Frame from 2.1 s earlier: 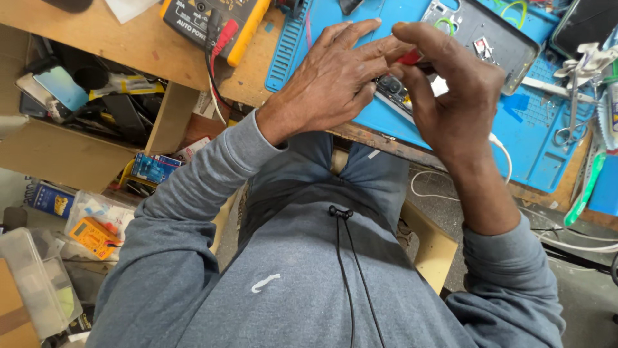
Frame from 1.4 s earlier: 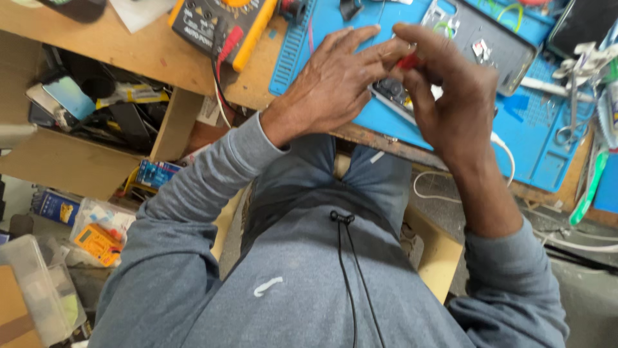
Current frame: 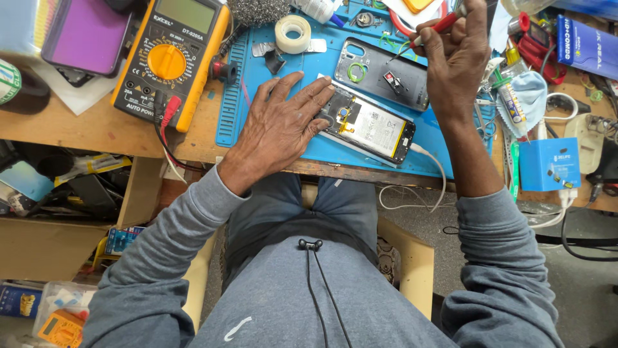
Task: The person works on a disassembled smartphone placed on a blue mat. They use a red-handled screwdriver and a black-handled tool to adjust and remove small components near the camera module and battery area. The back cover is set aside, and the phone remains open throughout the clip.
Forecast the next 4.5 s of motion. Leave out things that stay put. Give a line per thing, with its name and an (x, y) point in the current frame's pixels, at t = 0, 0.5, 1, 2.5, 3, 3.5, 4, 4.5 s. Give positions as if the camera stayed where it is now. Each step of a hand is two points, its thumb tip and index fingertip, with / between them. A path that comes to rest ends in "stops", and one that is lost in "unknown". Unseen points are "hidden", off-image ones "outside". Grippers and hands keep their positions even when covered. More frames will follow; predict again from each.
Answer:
red-handled screwdriver: (435, 29) (412, 49) (382, 61) (380, 63) (381, 62) (384, 61) (395, 69) (364, 61)
left hand: (326, 123)/(329, 87) (319, 116)/(318, 90) (321, 88)/(320, 79) (328, 93)/(326, 82) (328, 93)/(327, 84) (332, 95)/(328, 83) (324, 75)/(318, 75) (294, 48)/(307, 77)
right hand: (427, 28)/(452, 3) (403, 43)/(435, 14) (374, 53)/(398, 33) (374, 52)/(398, 35) (376, 53)/(402, 36) (379, 51)/(405, 34) (388, 61)/(431, 42) (350, 59)/(399, 32)

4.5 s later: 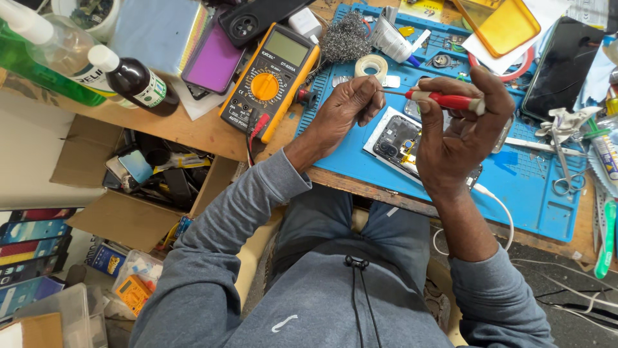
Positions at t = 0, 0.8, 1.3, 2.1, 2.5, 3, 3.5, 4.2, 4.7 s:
red-handled screwdriver: (436, 99) (422, 98) (423, 100) (444, 102) (440, 101) (423, 89) (412, 92) (416, 87) (408, 93)
left hand: (370, 82)/(377, 108) (367, 80)/(381, 105) (368, 81)/(381, 107) (392, 138)/(392, 111) (392, 139)/(393, 113) (392, 137)/(391, 111) (389, 188)/(396, 142) (393, 195)/(401, 142) (386, 199)/(399, 144)
right hand: (422, 96)/(476, 75) (404, 100)/(444, 79) (407, 100)/(451, 78) (433, 99)/(478, 77) (427, 98)/(467, 74) (406, 94)/(425, 61) (389, 96)/(403, 62) (398, 93)/(414, 60) (400, 101)/(407, 74)

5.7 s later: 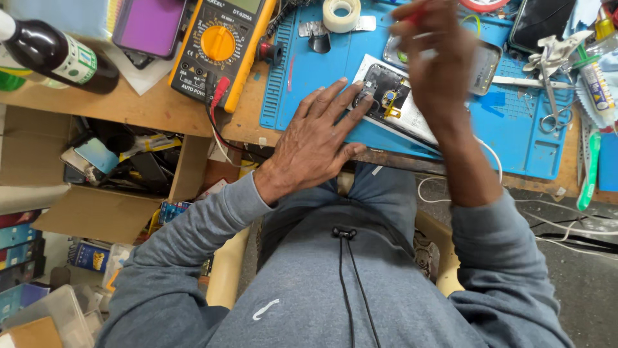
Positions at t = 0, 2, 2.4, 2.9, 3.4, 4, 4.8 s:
red-handled screwdriver: (412, 19) (516, 104) stops
black and silver screwdriver: hidden hidden (452, 211) (565, 73) (528, 64) (452, 63) (440, 62)
left hand: (363, 145)/(366, 94) (361, 127)/(370, 78) (398, 199)/(417, 188) (378, 127)/(389, 88) (365, 108)/(369, 68) (366, 105)/(368, 75) (368, 105)/(367, 74)
right hand: (399, 24)/outside (590, 280)/outside (446, 222)/(457, 195) (539, 83)/outside (502, 73)/(577, 40) (439, 66)/(504, 26) (424, 64)/(484, 27)

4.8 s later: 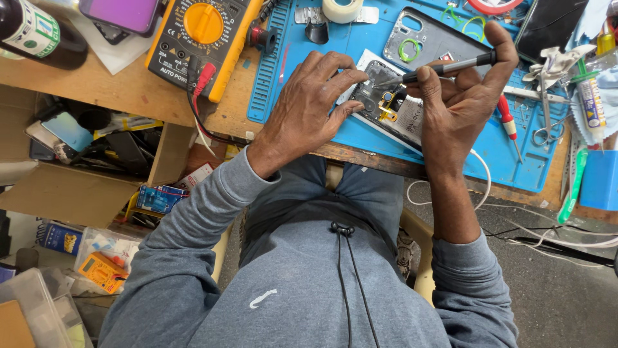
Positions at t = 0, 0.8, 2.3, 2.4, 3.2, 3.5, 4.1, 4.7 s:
black and silver screwdriver: (439, 71) (411, 57) (434, 50) (526, 30) (541, 51) (532, 53) (545, 47) (427, 53)
left hand: (361, 109)/(363, 76) (361, 112)/(360, 76) (362, 118)/(366, 89) (362, 125)/(366, 87) (365, 124)/(370, 74) (364, 124)/(368, 76) (347, 89)/(355, 62) (340, 86)/(350, 75)
right hand: (422, 71)/(487, 39) (395, 71)/(409, 23) (416, 63)/(469, 10) (499, 52)/outside (513, 50)/(601, 18) (504, 51)/(591, 20) (521, 59)/outside (410, 59)/(469, 11)

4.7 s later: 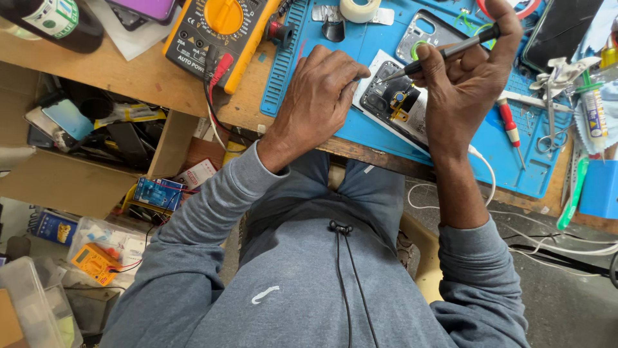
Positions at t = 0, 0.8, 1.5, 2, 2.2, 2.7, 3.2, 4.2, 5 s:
black and silver screwdriver: (442, 55) (439, 57) (401, 67) (400, 64) (400, 58) (398, 61) (398, 57) (540, 63) (509, 77)
left hand: (353, 84)/(364, 73) (360, 87)/(368, 79) (362, 99)/(371, 70) (380, 131)/(376, 73) (381, 131)/(379, 67) (376, 120)/(380, 69) (378, 120)/(382, 72) (374, 122)/(380, 64) (374, 120)/(380, 63)
right hand: (425, 60)/(487, 14) (421, 58)/(482, 17) (391, 78)/(411, 35) (377, 73)/(398, 33) (383, 68)/(406, 27) (379, 59)/(407, 15) (383, 71)/(396, 32) (524, 62)/(604, 33) (490, 86)/(571, 54)

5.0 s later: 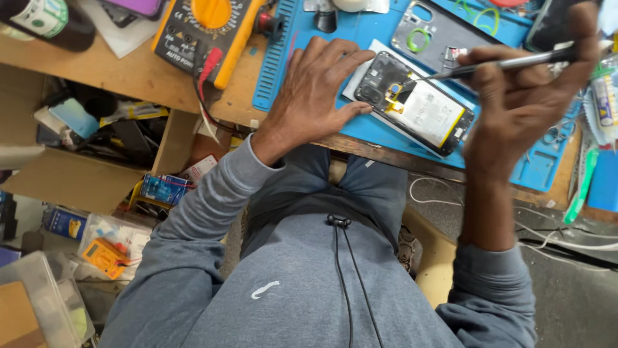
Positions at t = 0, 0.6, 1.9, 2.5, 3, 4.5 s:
black and silver screwdriver: (502, 65) (446, 63) (437, 53) (419, 53) (389, 34) (402, 32)
left hand: (367, 112)/(370, 53) (366, 111)/(369, 59) (367, 112)/(365, 64) (366, 112)/(365, 68) (361, 120)/(360, 80) (375, 173)/(385, 112)
right hand: (484, 75)/(565, 38) (431, 63)/(507, 26) (422, 54)/(492, 17) (392, 54)/(437, 16) (371, 44)/outside (370, 44)/outside

